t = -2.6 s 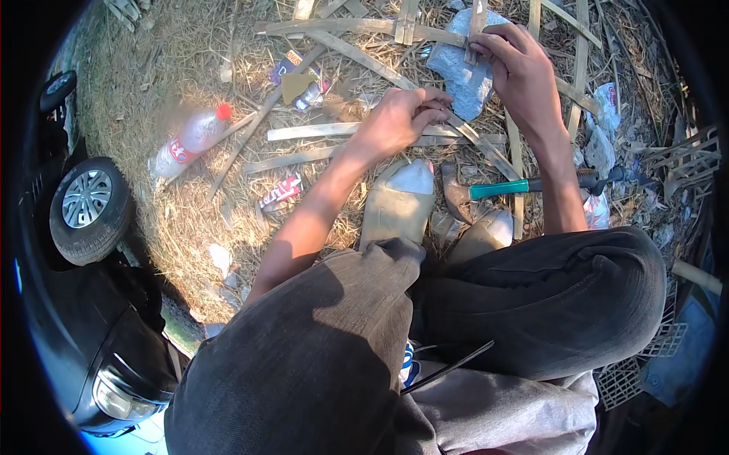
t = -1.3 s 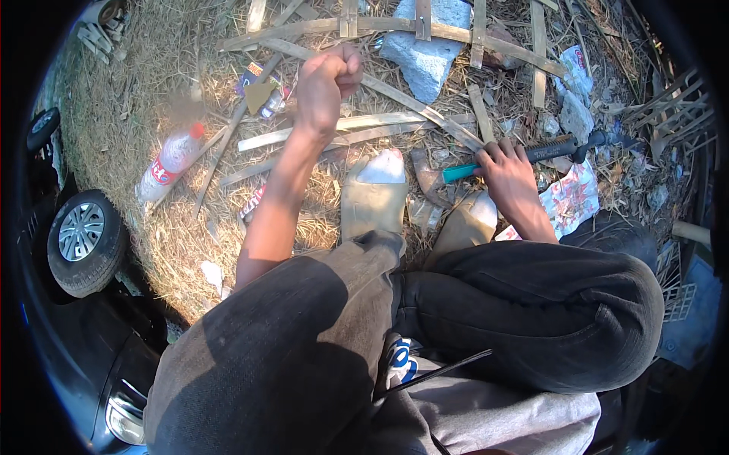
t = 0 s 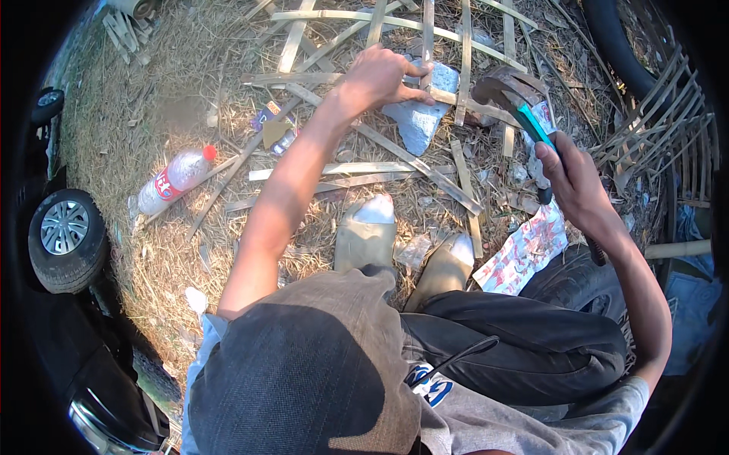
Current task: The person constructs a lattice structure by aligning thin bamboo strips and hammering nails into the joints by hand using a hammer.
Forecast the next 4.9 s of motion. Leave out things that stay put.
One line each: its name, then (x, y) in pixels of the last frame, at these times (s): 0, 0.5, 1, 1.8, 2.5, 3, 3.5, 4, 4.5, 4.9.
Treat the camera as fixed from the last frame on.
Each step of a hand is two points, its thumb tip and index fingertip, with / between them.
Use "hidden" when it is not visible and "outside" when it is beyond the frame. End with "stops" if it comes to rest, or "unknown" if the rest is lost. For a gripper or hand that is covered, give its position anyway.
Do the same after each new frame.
claw hammer with green and black handle: (544, 146) (490, 123) (487, 133) (485, 133) (486, 142) (485, 139) (486, 127) (480, 144) (486, 137) (498, 143)
left hand: (431, 107)/(428, 70) (431, 108)/(425, 72) (424, 108)/(423, 72) (421, 111)/(421, 78) (419, 109)/(418, 81) (420, 107)/(420, 81) (421, 109)/(417, 82) (423, 110)/(426, 76) stops
right hand: (539, 146)/(545, 155) (490, 128)/(495, 142) (481, 139)/(486, 150) (483, 146)/(473, 171) (484, 152)/(466, 177) (482, 148)/(471, 175) (484, 137)/(476, 162) (469, 151)/(465, 170) (477, 149)/(468, 168) (484, 151)/(472, 168)

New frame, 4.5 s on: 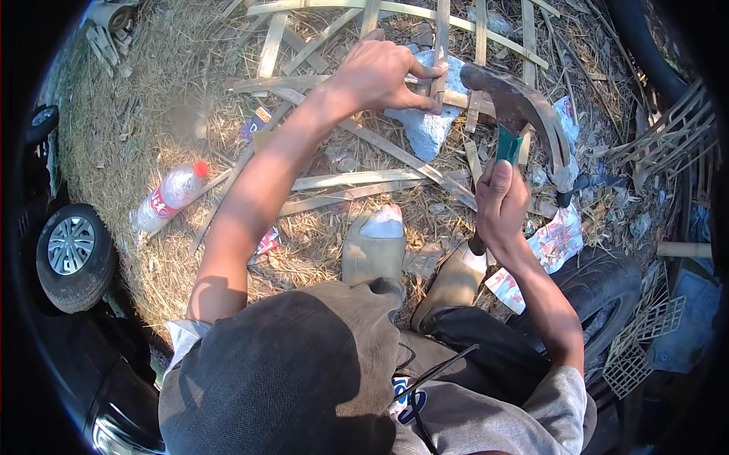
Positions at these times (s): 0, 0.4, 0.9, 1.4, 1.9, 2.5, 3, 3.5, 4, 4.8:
claw hammer with green and black handle: (507, 150) (521, 156) (508, 147) (484, 147) (521, 153) (511, 161) (519, 149) (482, 144) (540, 150) (593, 147)
left hand: (436, 112)/(435, 71) (439, 113)/(438, 74) (434, 110)/(434, 69) (433, 110)/(432, 73) (440, 109)/(440, 68) (440, 113)/(436, 74) (425, 125)/(430, 71) (424, 120)/(440, 71) (421, 115)/(441, 70) (420, 115)/(430, 69)
right hand: (497, 164)/(485, 180) (503, 164)/(490, 179) (497, 164)/(486, 178) (483, 156)/(481, 177) (501, 160)/(490, 180) (501, 170)/(490, 182) (510, 159)/(494, 176) (482, 154)/(482, 170) (529, 166)/(509, 185) (585, 156)/(544, 169)

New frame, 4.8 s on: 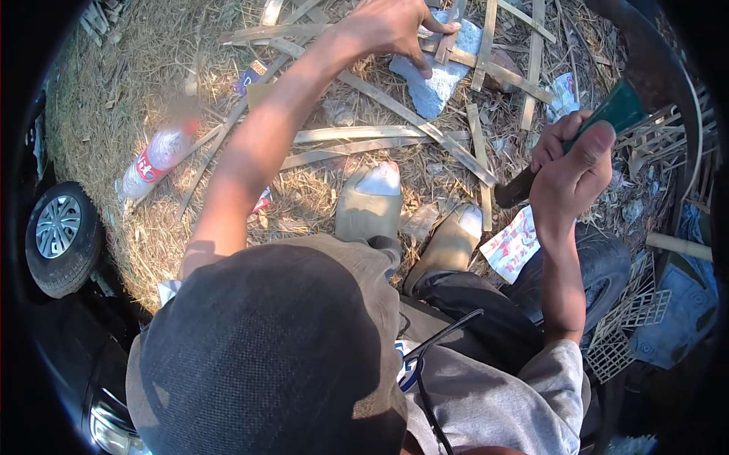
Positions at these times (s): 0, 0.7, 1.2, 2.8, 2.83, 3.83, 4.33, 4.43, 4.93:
claw hammer with green and black handle: (609, 119) (560, 94) (518, 92) (592, 105) (594, 106) (590, 125) (542, 100) (548, 106) (520, 144)
bamboo strip lattice: (416, 9) (416, 9) outside outside outside outside outside outside outside
left hand: (429, 71)/(442, 28) (475, 19)/(442, 9) (469, 12)/(439, 12) outside outside unknown
right hand: (601, 125)/(559, 135) (556, 94)/(547, 117) (513, 89)/(515, 96) (596, 78)/(577, 88) (598, 79)/(579, 89) (601, 101)/(591, 105) (537, 71)/(532, 84) (538, 73)/(531, 83) (503, 104)/(497, 114)

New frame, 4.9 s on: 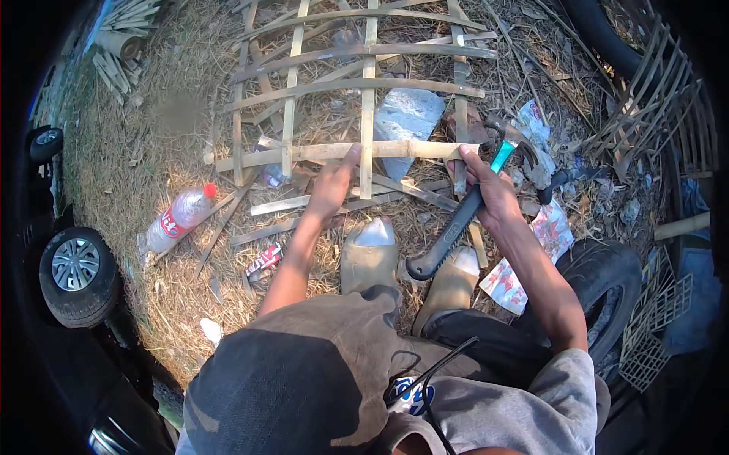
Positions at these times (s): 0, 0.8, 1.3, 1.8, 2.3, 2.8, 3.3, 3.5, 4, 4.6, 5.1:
claw hammer with green and black handle: (487, 177) (546, 217) (523, 139) (504, 76) (490, 77) outside outside (506, 88) outside (538, 112) (484, 140)
bamboo strip lattice: (347, 55) (323, 94) (336, 106) (338, 105) (343, 100) (341, 88) (340, 97) (337, 102) (346, 116) (334, 119) (321, 113)
left hand: (356, 150)/(348, 188) (333, 209)/(334, 214) (324, 210)/(296, 236) (300, 90)/(290, 106) (364, 87)/(327, 97) (314, 80)/(288, 100) (302, 90)/(275, 113) (307, 89)/(280, 112) (318, 93)/(292, 115) (348, 93)/(324, 106) (398, 121)/(380, 102)
right hand: (465, 146)/(463, 157) (523, 204)/(534, 220) (498, 118)/(509, 142) (476, 54)/(476, 62) (463, 64)/(463, 69) outside outside (473, 63)/(491, 83) outside (515, 85)/(522, 100) (446, 114)/(463, 140)

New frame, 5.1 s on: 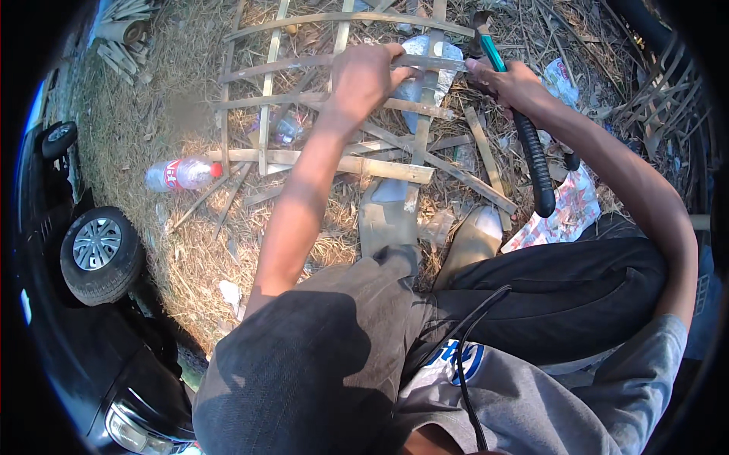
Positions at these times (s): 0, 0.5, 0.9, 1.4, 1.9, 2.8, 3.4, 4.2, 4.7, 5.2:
claw hammer with green and black handle: (510, 93) (507, 92) (542, 103) (523, 122) stops
bamboo strip lattice: (336, 66) (336, 66) (341, 66) (336, 71) (322, 63) (319, 72) (324, 65) (331, 51) (338, 54) (336, 57)
small metal nail: hidden hidden hidden hidden hidden hidden hidden (421, 25) (422, 29) (442, 48)
left hand: (418, 72)/(398, 54) (337, 48)/(316, 56) (322, 64)/(305, 84) (346, 102)/(305, 116) (330, 96)/(292, 102) (353, 74)/(364, 81) (399, 59)/(398, 50) (415, 28)/(413, 21) (415, 27)/(410, 23) (437, 48)/(435, 43)
right hand: (469, 65)/(489, 94) (469, 72)/(482, 82) (516, 69)/(526, 93) (484, 53)/(493, 54) (430, 69)/(462, 86) (436, 76)/(466, 78) (433, 72)/(460, 92) (451, 44)/(438, 65) (446, 49)/(440, 66) (448, 50)/(447, 73)

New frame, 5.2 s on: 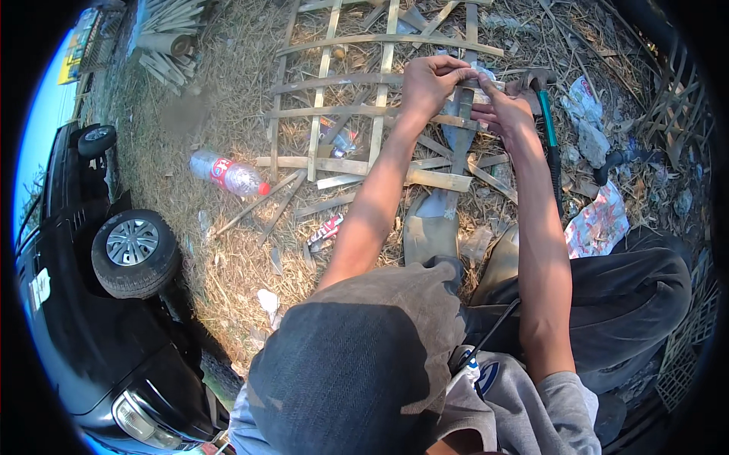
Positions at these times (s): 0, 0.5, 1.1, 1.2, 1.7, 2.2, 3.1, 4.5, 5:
claw hammer with green and black handle: (551, 141) (551, 141) (551, 141) (551, 141) (551, 141) (551, 141) (551, 141) (607, 132) (516, 142)
small metal nail: (474, 73) (463, 58) (470, 66) (467, 68) (480, 69) (467, 77) (470, 81) (474, 82) (475, 84)
left hand: (469, 73)/(467, 68) (458, 58)/(454, 53) (472, 61)/(468, 57) (472, 64)/(468, 61) (479, 66)/(475, 66) (464, 83)/(466, 74) (464, 82)/(466, 78) (466, 88)/(471, 79) (466, 87)/(472, 79)
right hand: (479, 75)/(480, 96) (489, 79)/(498, 92) (463, 73)/(474, 61) (465, 75)/(476, 64) (472, 77)/(484, 66) (470, 85)/(481, 75) (485, 83)/(507, 73) (592, 109)/(591, 142) (532, 136)/(529, 178)

